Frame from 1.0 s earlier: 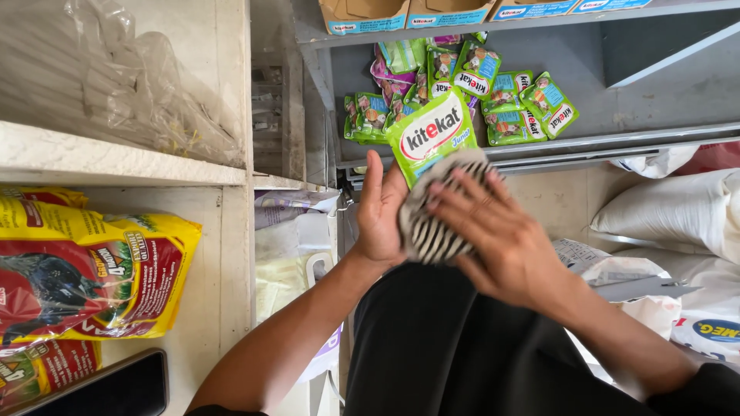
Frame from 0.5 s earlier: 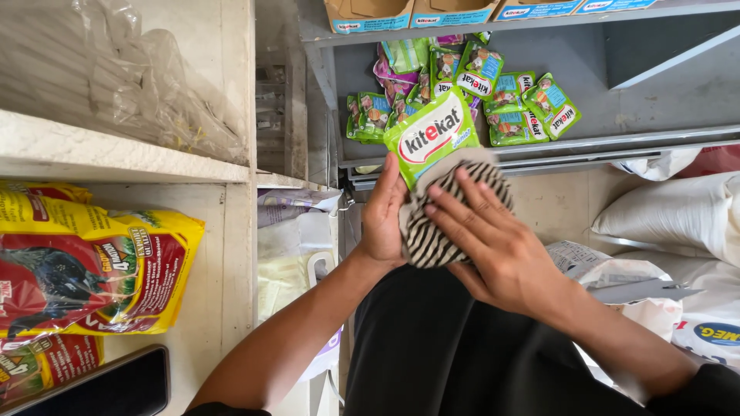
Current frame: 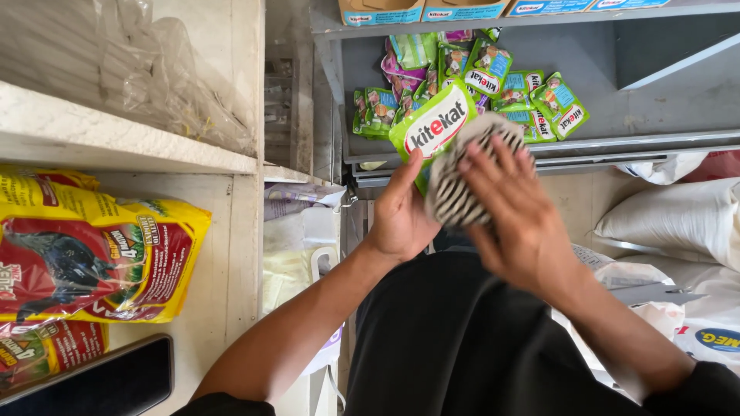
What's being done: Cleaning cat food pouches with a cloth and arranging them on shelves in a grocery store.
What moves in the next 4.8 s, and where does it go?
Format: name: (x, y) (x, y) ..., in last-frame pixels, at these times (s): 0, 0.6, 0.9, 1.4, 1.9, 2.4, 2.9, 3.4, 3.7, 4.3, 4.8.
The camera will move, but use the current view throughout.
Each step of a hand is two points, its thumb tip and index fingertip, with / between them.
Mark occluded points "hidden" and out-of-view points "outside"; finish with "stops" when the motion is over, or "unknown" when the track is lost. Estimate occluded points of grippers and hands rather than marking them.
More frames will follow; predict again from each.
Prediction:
green Kitekat cat food pouch: (439, 139) (428, 137) (428, 137) (428, 138) (435, 139) (464, 138) (447, 190) (452, 159) (456, 140) (439, 148) (421, 138)
black and white striped cloth: (472, 171) (479, 182) (477, 187) (472, 184) (460, 211) (477, 186) (477, 145) (444, 157) (486, 162) (558, 97) (448, 138)
left hand: (416, 159)/(451, 139) (394, 143)/(439, 121) (391, 144)/(435, 122) (394, 141)/(445, 121) (399, 144)/(441, 126) (406, 148)/(466, 136) (398, 147)/(466, 132) (385, 148)/(444, 123) (411, 146)/(433, 93) (387, 136)/(431, 116) (367, 145)/(438, 118)
right hand: (466, 231)/(456, 173) (469, 239)/(456, 183) (474, 246)/(457, 187) (473, 238)/(463, 180) (470, 256)/(446, 204) (485, 229)/(469, 180) (462, 199)/(458, 143) (443, 205)/(432, 140) (455, 193)/(465, 148) (584, 111)/(585, 72) (453, 197)/(434, 135)

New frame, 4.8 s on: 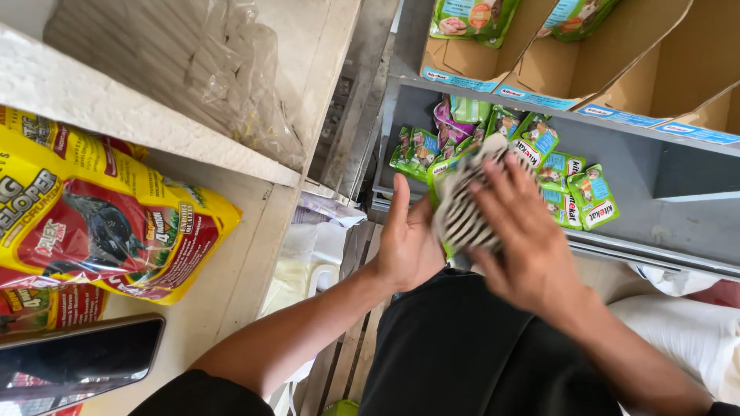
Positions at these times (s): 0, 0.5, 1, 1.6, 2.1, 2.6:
green Kitekat cat food pouch: (451, 191) (454, 221) (464, 178) (473, 174) hidden hidden
black and white striped cloth: (476, 199) (484, 190) (462, 216) (468, 222) (472, 219) (469, 200)
right hand: (465, 254)/(464, 193) (462, 252)/(463, 188) (459, 263)/(455, 198) (470, 274)/(457, 210) (460, 275)/(450, 209) (454, 262)/(442, 198)

